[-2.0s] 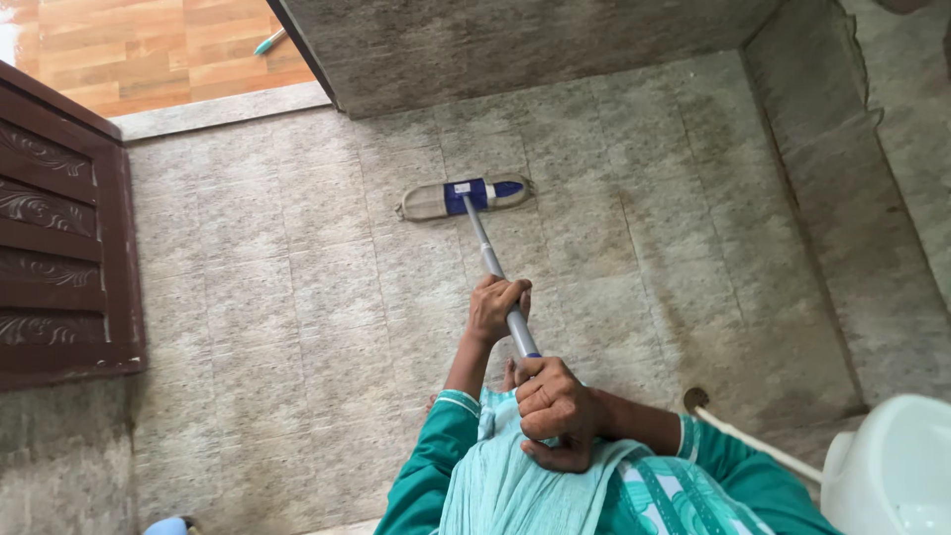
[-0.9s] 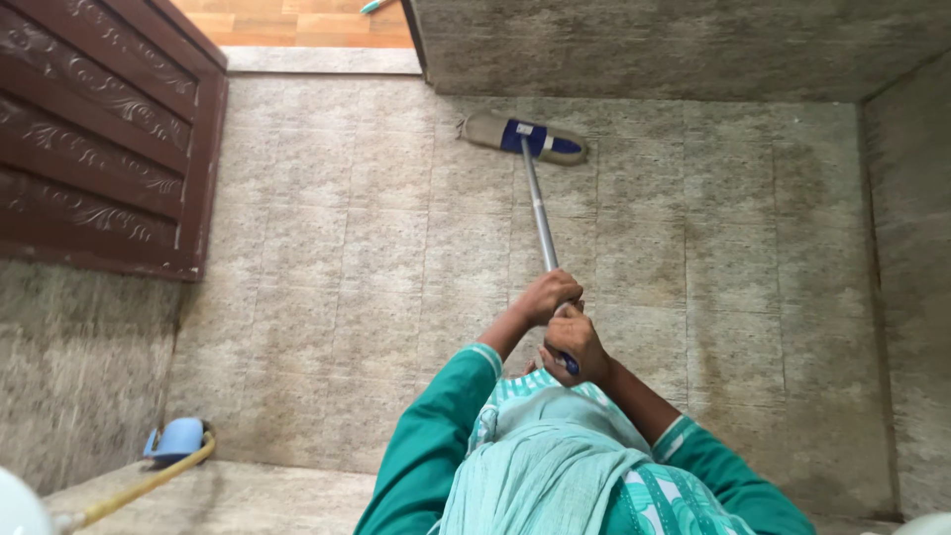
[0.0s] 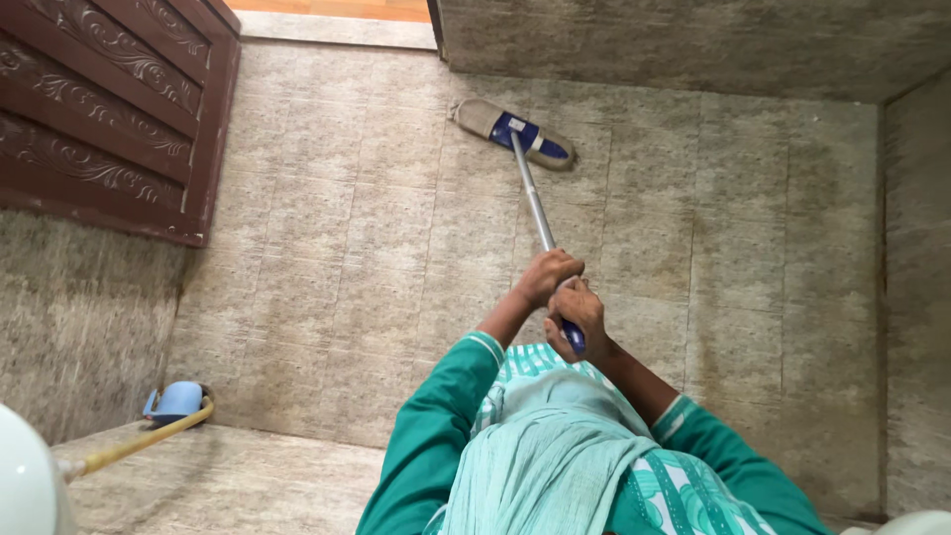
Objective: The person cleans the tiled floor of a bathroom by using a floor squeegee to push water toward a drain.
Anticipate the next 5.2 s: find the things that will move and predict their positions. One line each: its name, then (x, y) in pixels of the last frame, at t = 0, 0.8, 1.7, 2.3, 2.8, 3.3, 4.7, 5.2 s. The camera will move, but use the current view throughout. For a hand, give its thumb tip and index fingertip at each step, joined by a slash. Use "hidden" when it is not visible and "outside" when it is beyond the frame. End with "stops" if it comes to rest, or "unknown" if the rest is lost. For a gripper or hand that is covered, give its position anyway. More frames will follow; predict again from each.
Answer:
floor mop with blue head and grey handle: (532, 196) (507, 211) (493, 188) (474, 181) (480, 137) (507, 119) (570, 131) (546, 115)
left hand: (581, 283)/(572, 277) (569, 299)/(556, 297) (548, 284)/(534, 281) (543, 265)/(527, 265) (531, 239)/(516, 236) (569, 212)/(556, 211) (653, 186)/(638, 200) (624, 172)/(609, 182)
right hand: (551, 320)/(559, 324) (537, 334)/(544, 335) (516, 323)/(525, 322) (499, 298)/(512, 300) (493, 271)/(499, 269) (549, 236)/(558, 233) (654, 210)/(676, 209) (617, 203)/(636, 197)

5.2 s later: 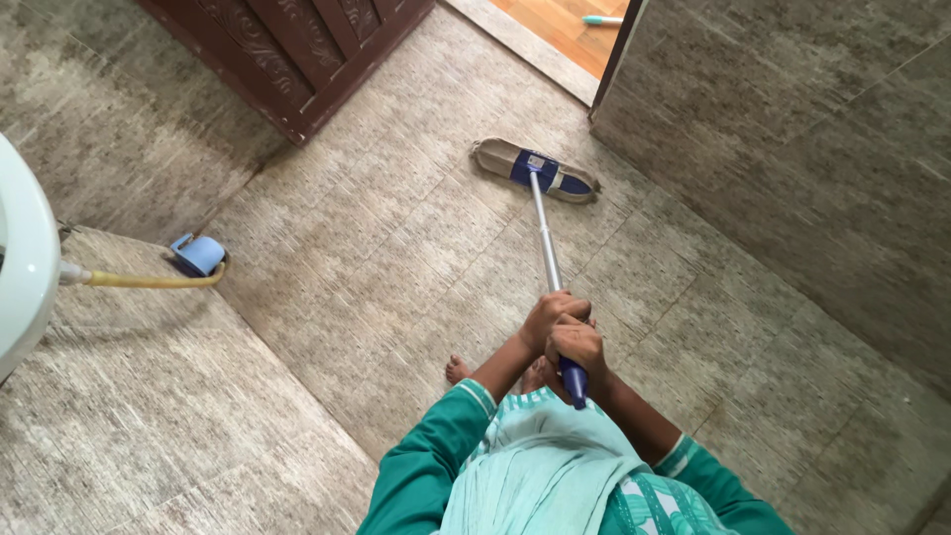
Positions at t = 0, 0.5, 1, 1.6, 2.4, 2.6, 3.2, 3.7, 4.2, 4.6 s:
floor mop with blue head and grey handle: (544, 235) (527, 233) (509, 220) (506, 188) (494, 53) (495, 21) outside outside outside outside
left hand: (591, 320)/(574, 320) (593, 312)/(574, 322) (572, 296)/(552, 302) (559, 276)/(543, 280) (548, 140)/(538, 138) (551, 112)/(541, 110) (562, 89)/(562, 77) (618, 59)/(614, 38) (592, 62)/(592, 50) (651, 10)/(645, 21)
right hand: (544, 356)/(561, 363) (543, 346)/(558, 358) (518, 329)/(535, 338) (508, 298)/(522, 305) (512, 137)/(521, 139) (515, 105)/(523, 105) (548, 71)/(554, 64) (611, 27)/(623, 18) (591, 25)/(600, 17) outside

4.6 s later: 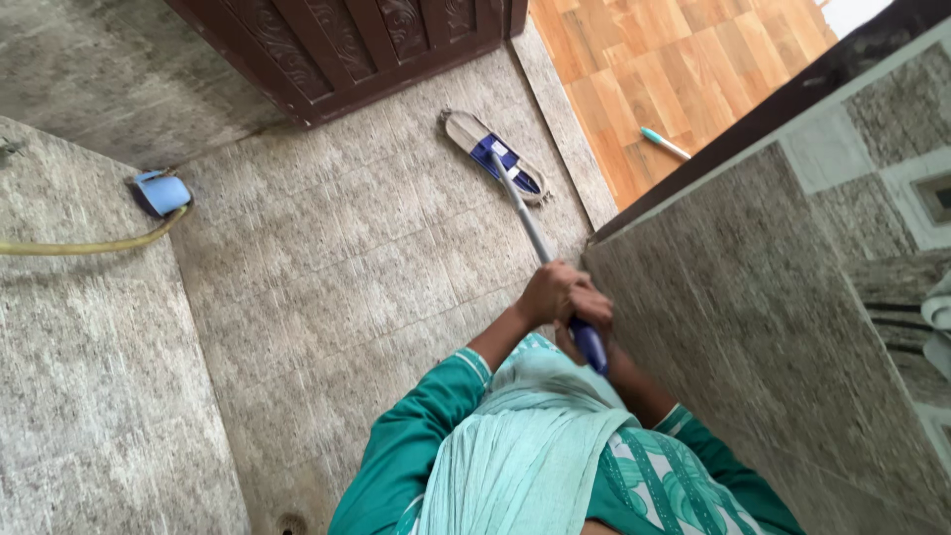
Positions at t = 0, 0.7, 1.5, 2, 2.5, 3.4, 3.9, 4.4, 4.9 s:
floor mop with blue head and grey handle: (523, 213) (503, 193) (467, 144) (447, 88) (447, 128) (431, 172) (430, 200) (465, 181) (501, 215)
left hand: (592, 293)/(585, 296) (567, 276)/(557, 274) (533, 225)/(526, 226) (518, 158)/(508, 163) (497, 197)/(485, 205) (471, 261)/(467, 266) (481, 280)/(466, 282) (517, 262)/(507, 261) (583, 284)/(573, 286)
right hand: (559, 320)/(568, 320) (534, 308)/(548, 305) (508, 260)/(515, 255) (487, 189)/(494, 185) (464, 248)/(470, 240) (427, 306)/(433, 304) (426, 328)/(433, 328) (487, 307)/(496, 304) (565, 339)/(573, 337)

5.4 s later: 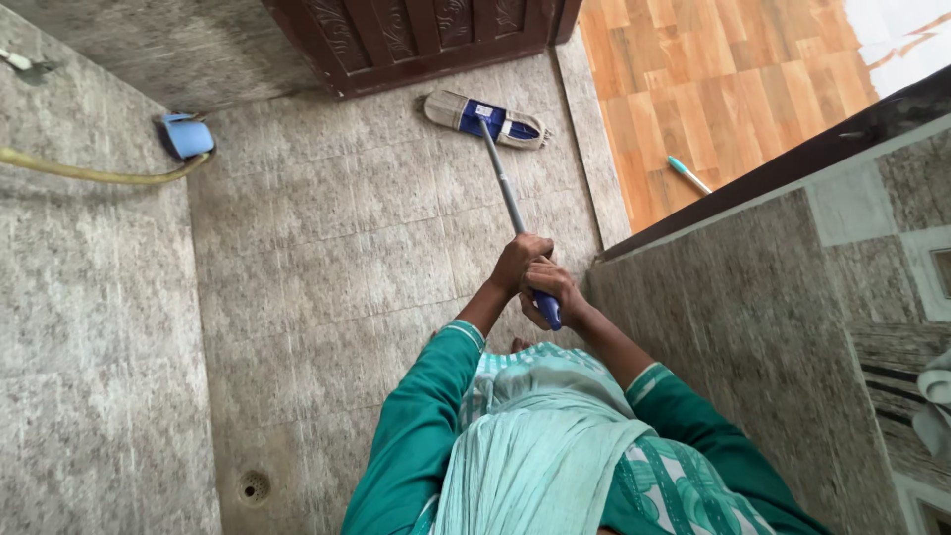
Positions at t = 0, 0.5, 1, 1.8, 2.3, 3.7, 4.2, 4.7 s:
floor mop with blue head and grey handle: (502, 180) (494, 203) (464, 122) (479, 159) (489, 173) (509, 206) (500, 183) (498, 202)
left hand: (551, 259)/(544, 254) (565, 284)/(561, 275) (519, 203)/(512, 200) (535, 230)/(523, 232) (533, 255)/(530, 255) (571, 276)/(561, 281) (567, 256)/(555, 258) (577, 248)/(562, 260)
right hand: (527, 294)/(536, 295) (539, 313)/(547, 315) (490, 229)/(498, 227) (503, 271)/(511, 269) (516, 295)/(522, 293) (549, 327)/(563, 328) (562, 326)/(562, 318) (571, 306)/(574, 308)

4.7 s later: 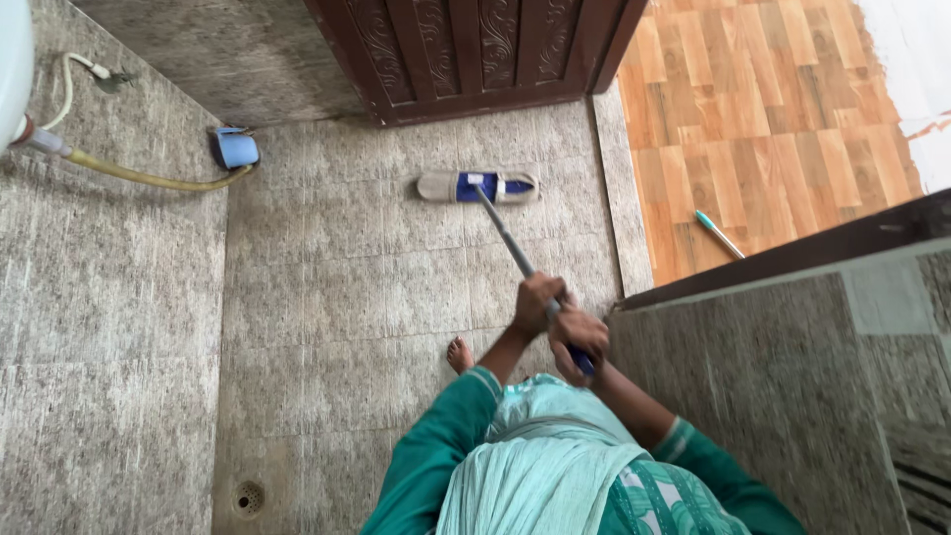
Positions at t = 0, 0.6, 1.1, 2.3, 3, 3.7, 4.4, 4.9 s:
floor mop with blue head and grey handle: (505, 235) (501, 242) (493, 226) (439, 343) (397, 352) (375, 244) (303, 140) (270, 117)
left hand: (576, 290)/(561, 299) (586, 315)/(568, 306) (581, 302)/(568, 296) (527, 444)/(518, 432) (498, 423)/(493, 419) (486, 315)/(479, 309) (403, 218)/(397, 209) (378, 187)/(377, 179)
right hand: (557, 344)/(560, 347) (602, 373)/(597, 375) (558, 345)/(569, 344) (477, 480)/(505, 491) (459, 476)/(485, 497) (426, 347)/(450, 353) (340, 223)/(356, 223) (291, 189)/(291, 206)

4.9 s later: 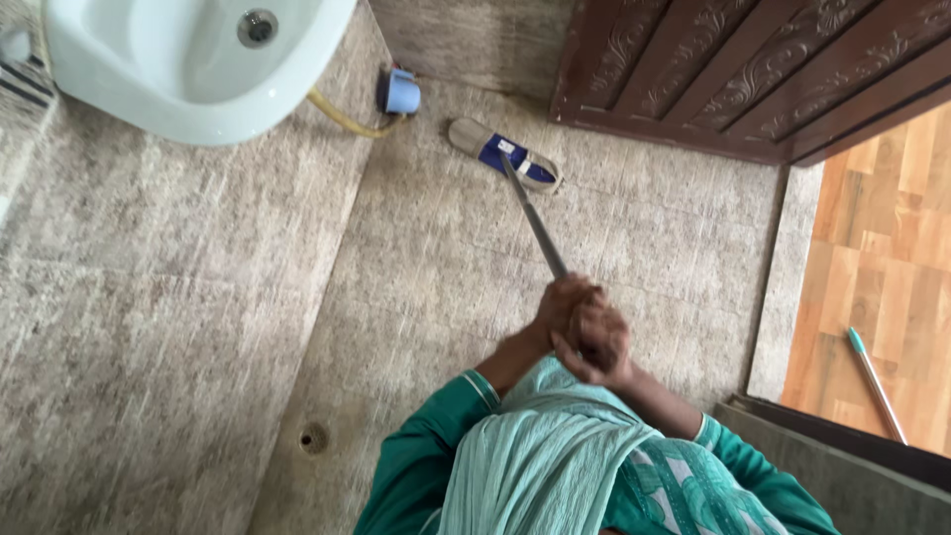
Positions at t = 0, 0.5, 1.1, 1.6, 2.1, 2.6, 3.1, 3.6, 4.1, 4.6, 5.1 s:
floor mop with blue head and grey handle: (529, 208) (515, 211) (521, 320) (511, 368) (497, 387) (469, 436) (445, 304) (424, 313) (376, 202) (374, 229) (372, 229)
light blue plastic mug: (401, 94) (401, 94) (401, 94) (401, 94) (401, 94) (401, 94) (401, 94) (401, 94) (286, 106) (273, 106) (260, 112)
left hand: (604, 306)/(603, 294) (569, 322)/(567, 311) (616, 427)/(608, 413) (609, 474)/(596, 468) (587, 491)/(573, 476) outside (489, 395)/(486, 386) (484, 397)/(484, 389) (394, 287)/(401, 265) (408, 329)/(400, 309) (409, 319)/(406, 312)
right hand: (555, 328)/(552, 349) (522, 347)/(535, 351) (579, 477)/(596, 488) (563, 512)/(581, 526) (539, 529)/outside outside (456, 425)/(464, 423) (429, 483)/(441, 478) (364, 329)/(371, 325) (333, 374)/(341, 372) (329, 365)/(337, 375)

